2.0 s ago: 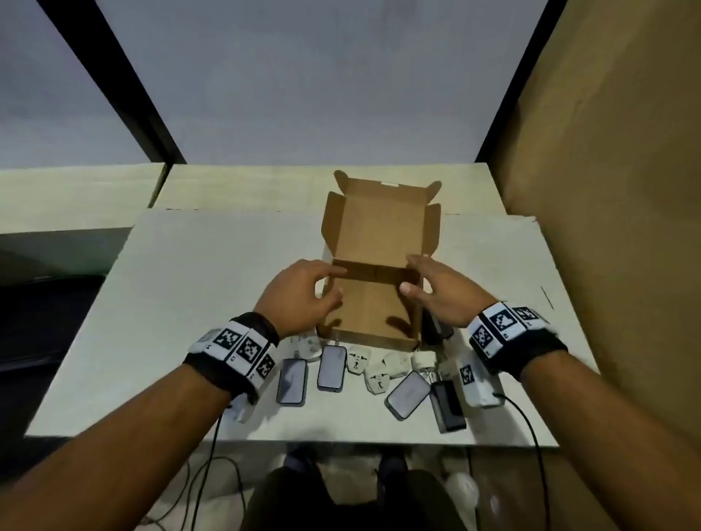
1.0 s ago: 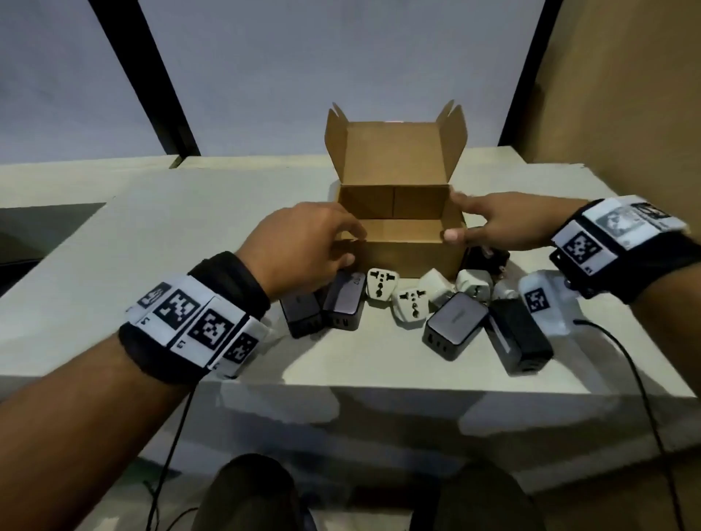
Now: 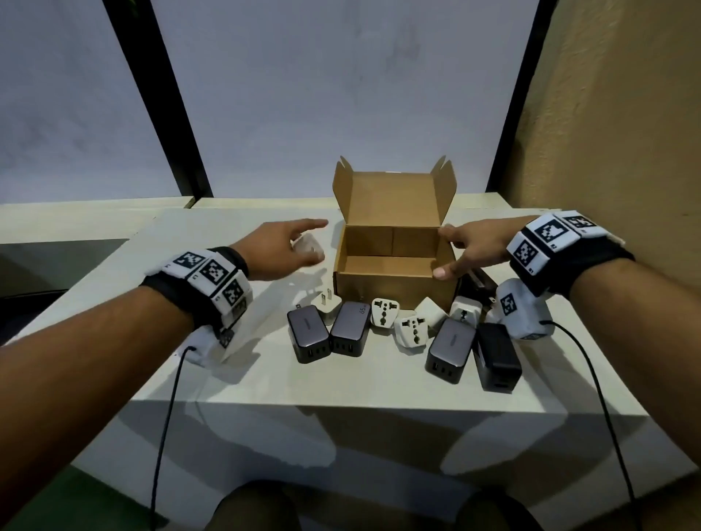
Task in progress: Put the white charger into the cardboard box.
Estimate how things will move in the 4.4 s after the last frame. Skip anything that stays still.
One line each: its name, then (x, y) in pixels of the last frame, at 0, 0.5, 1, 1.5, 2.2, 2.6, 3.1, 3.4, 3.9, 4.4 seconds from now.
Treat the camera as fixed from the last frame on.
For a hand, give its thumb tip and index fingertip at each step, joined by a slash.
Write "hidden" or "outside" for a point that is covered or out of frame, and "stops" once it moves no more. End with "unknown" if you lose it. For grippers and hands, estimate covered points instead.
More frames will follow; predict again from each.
white travel adapter: (308, 246) (372, 224) (368, 249) (365, 253) (360, 257) (360, 257) (360, 257) (360, 257) hidden hidden
white travel adapter: (326, 301) (326, 301) (326, 301) (326, 301) (326, 301) (325, 303) (331, 244) (376, 232) (398, 264) (397, 264)
left hand: (325, 256)/(328, 228) (385, 238)/(381, 210) (383, 262)/(377, 253) (372, 252)/(363, 245) (354, 284)/(331, 281) (335, 298)/(333, 288) (340, 233)/(336, 226) (388, 243)/(383, 216) (406, 264)/(410, 249) (385, 271)/(410, 270)
right hand: (430, 271)/(443, 227) (428, 274)/(443, 235) (431, 274)/(443, 230) (431, 272)/(445, 234) (437, 268)/(450, 227) (434, 271)/(449, 227) (431, 271)/(451, 233) (428, 273)/(445, 240) (426, 275)/(442, 248) (427, 275)/(443, 246)

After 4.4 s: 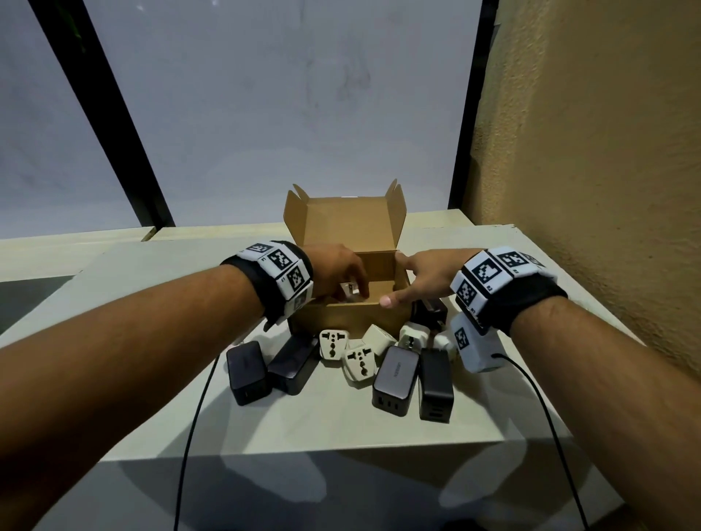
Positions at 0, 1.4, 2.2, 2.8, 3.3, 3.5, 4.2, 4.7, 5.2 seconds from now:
white travel adapter: (349, 290) (337, 283) stops
white travel adapter: (333, 345) (336, 347) (346, 268) (365, 278) (361, 286) (364, 288) (360, 285) stops
white travel adapter: (360, 363) (360, 363) (360, 363) (360, 363) (360, 363) (360, 363) (360, 363) (361, 363) (360, 294)
left hand: (337, 298)/(364, 295) (338, 341)/(349, 324) (353, 285)/(359, 263) (363, 286)/(360, 271) (364, 289)/(362, 268) (364, 291)/(368, 280) (391, 292)/(391, 291) (351, 383)/(368, 353) (368, 319)/(363, 301)
right hand: (375, 301)/(396, 269) (378, 299)/(400, 255) (378, 299)/(401, 258) (377, 300)/(392, 265) (376, 302)/(393, 270) (377, 302)/(395, 271) (384, 298)/(393, 262) (378, 297)/(398, 254) (379, 298)/(397, 258)

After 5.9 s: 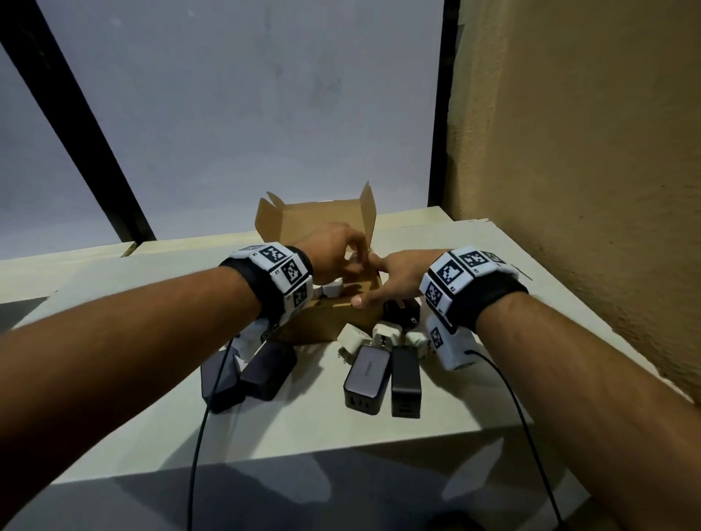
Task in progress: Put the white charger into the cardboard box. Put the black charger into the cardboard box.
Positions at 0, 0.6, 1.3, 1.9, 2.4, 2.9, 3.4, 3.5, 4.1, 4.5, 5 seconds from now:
white travel adapter: (352, 255) (365, 280) (361, 282) (353, 283) stops
dark grey USB charger: (222, 382) (222, 382) (222, 382) (222, 382) (218, 378) (205, 343) (262, 270) (276, 265) (285, 285) (287, 292) (286, 294)
left hand: (363, 267)/(363, 258) (357, 293)/(371, 278) (341, 291)/(357, 290) (324, 279)/(338, 276) (232, 405)/(236, 329) (216, 379)/(222, 306) (280, 304)/(268, 242) (293, 294)/(279, 236) (291, 307)/(292, 264) (279, 303)/(296, 277) (286, 304)/(298, 289)
right hand: (350, 301)/(363, 275) (350, 302)/(365, 267) (352, 302)/(368, 272) (350, 298)/(371, 256) (348, 298)/(360, 258) (349, 296)/(365, 258) (348, 298)/(365, 260) (349, 300)/(366, 261) (346, 299)/(366, 258) (349, 299)/(368, 255) (348, 298)/(369, 252)

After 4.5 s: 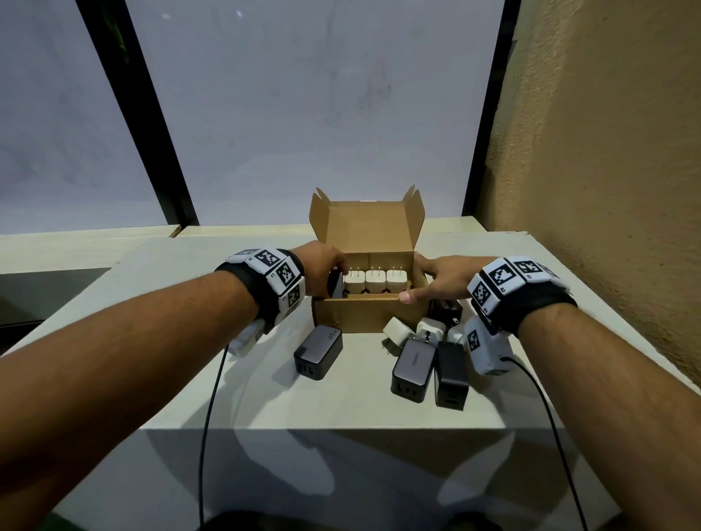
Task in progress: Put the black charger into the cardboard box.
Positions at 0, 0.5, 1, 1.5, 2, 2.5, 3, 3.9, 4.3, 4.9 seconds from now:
dark grey USB charger: (319, 351) (319, 351) (319, 351) (323, 354) (346, 322) (357, 262) (355, 283) (348, 291) stops
dark grey USB charger: (413, 369) (413, 369) (413, 369) (413, 369) (413, 369) (413, 369) (413, 369) (413, 369) (413, 369) (397, 377)
left hand: (328, 292)/(343, 270) (334, 293)/(344, 280) (348, 297)/(359, 286) (317, 386)/(342, 323) (349, 356)/(361, 289) (362, 288)/(366, 239) (354, 303)/(369, 277) (350, 293)/(367, 290) (372, 288)/(378, 286) (403, 410)/(407, 359)

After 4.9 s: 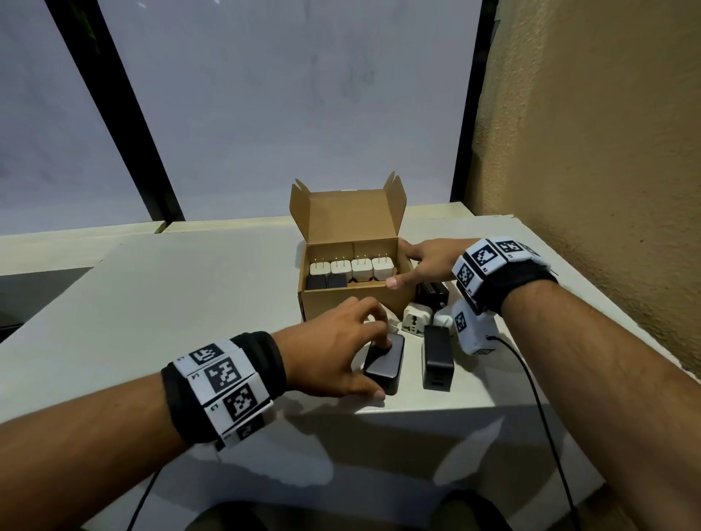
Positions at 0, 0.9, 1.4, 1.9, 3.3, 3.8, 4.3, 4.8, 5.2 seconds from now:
dark grey USB charger: (384, 362) (356, 275) (359, 248) (360, 264) (356, 279) (356, 279) hidden hidden hidden
black USB charger: (438, 358) (438, 358) (438, 358) (438, 358) (438, 358) (406, 366) (377, 243) (376, 267) (372, 269)
left hand: (390, 394)/(394, 344) (360, 308)/(354, 250) (361, 277)/(355, 224) (363, 290)/(362, 246) (448, 366)/(455, 317) (421, 393)/(426, 322) (392, 272)/(383, 219) (385, 289)/(382, 260) (376, 282)/(381, 264)

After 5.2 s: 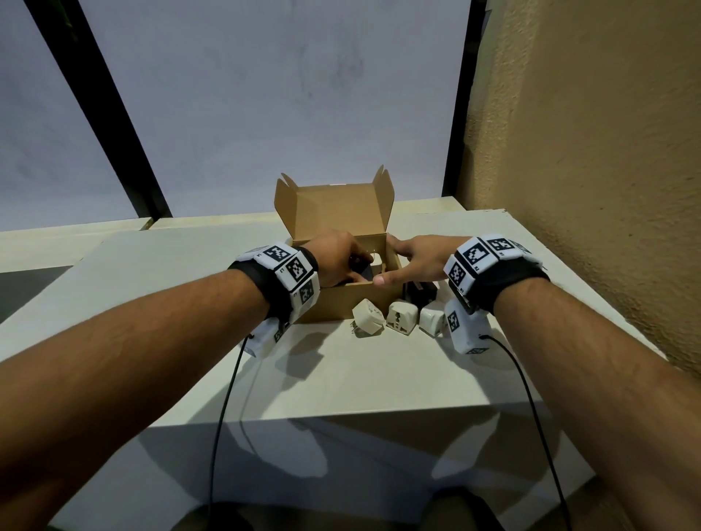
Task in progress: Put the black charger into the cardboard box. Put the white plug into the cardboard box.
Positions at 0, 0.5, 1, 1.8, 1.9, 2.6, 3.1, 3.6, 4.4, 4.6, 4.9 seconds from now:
white plug adapter: (368, 316) (368, 316) (368, 316) (368, 316) (368, 316) (368, 316) (368, 316) (368, 316) (369, 318) (364, 321) (361, 331)
dark grey USB charger: (421, 293) (421, 293) (419, 285) (387, 227) (381, 225) (365, 252) (380, 264) (381, 267) stops
left hand: (363, 279)/(369, 260) (361, 278)/(371, 274) (355, 284)/(361, 278) (397, 268)/(374, 198) (400, 260)/(373, 197) (365, 270)/(372, 244) (371, 264)/(394, 252) (376, 273)/(391, 257) (380, 330)/(385, 307) (377, 344)/(367, 324) (364, 342)/(371, 309)
right hand: (371, 279)/(391, 235) (372, 276)/(389, 232) (414, 271)/(419, 259) (393, 225)/(391, 208) (390, 222)/(385, 206) (382, 238)/(392, 215) (379, 279)/(384, 250) (378, 280)/(387, 259) (383, 278)/(391, 233) (380, 279)/(388, 241) (371, 278)/(386, 240)

